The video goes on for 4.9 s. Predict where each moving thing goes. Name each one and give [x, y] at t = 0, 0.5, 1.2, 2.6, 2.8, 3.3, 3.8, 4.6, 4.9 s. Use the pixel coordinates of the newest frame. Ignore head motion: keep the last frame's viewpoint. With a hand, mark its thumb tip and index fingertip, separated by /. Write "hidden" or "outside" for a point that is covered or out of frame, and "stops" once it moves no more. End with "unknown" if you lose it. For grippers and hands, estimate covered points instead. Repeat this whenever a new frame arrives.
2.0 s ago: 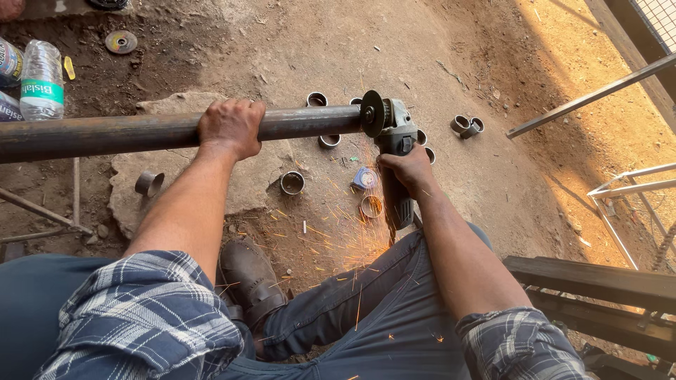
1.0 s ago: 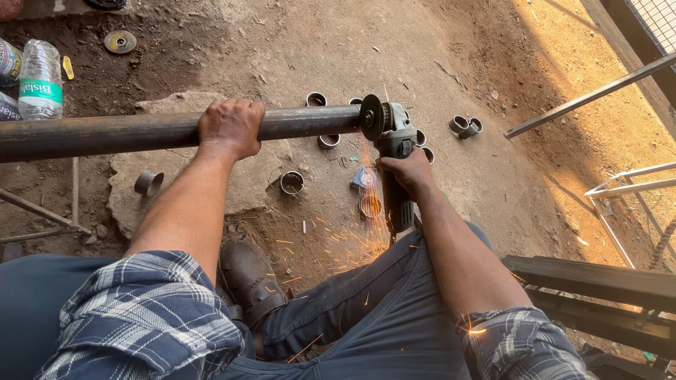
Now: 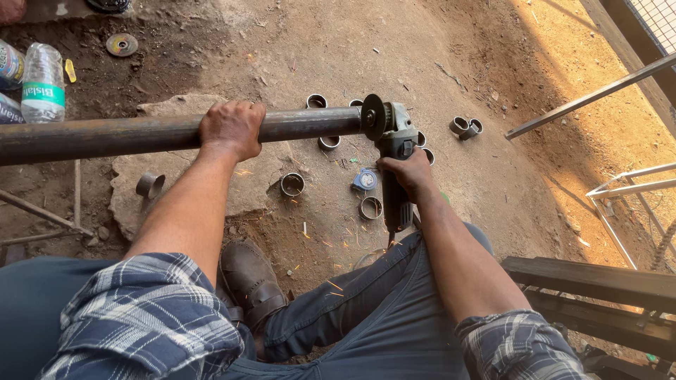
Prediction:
left hand: [249, 139]/[251, 122] [248, 131]/[258, 117] [250, 133]/[253, 122] [248, 133]/[254, 120] [249, 133]/[255, 121] [249, 132]/[255, 118] [249, 143]/[253, 125] [252, 123]/[255, 119] [253, 123]/[255, 119]

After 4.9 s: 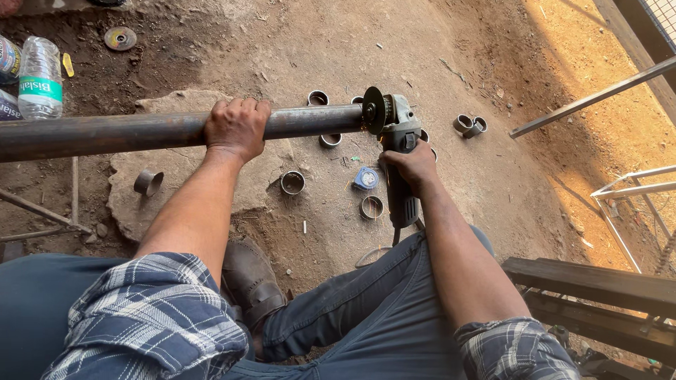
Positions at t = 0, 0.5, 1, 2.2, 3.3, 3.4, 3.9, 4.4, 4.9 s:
left hand: [254, 119]/[256, 114] [249, 125]/[253, 119] [252, 130]/[256, 118] [253, 130]/[256, 117] [254, 130]/[258, 119] [254, 129]/[259, 119] [253, 131]/[258, 119] stops

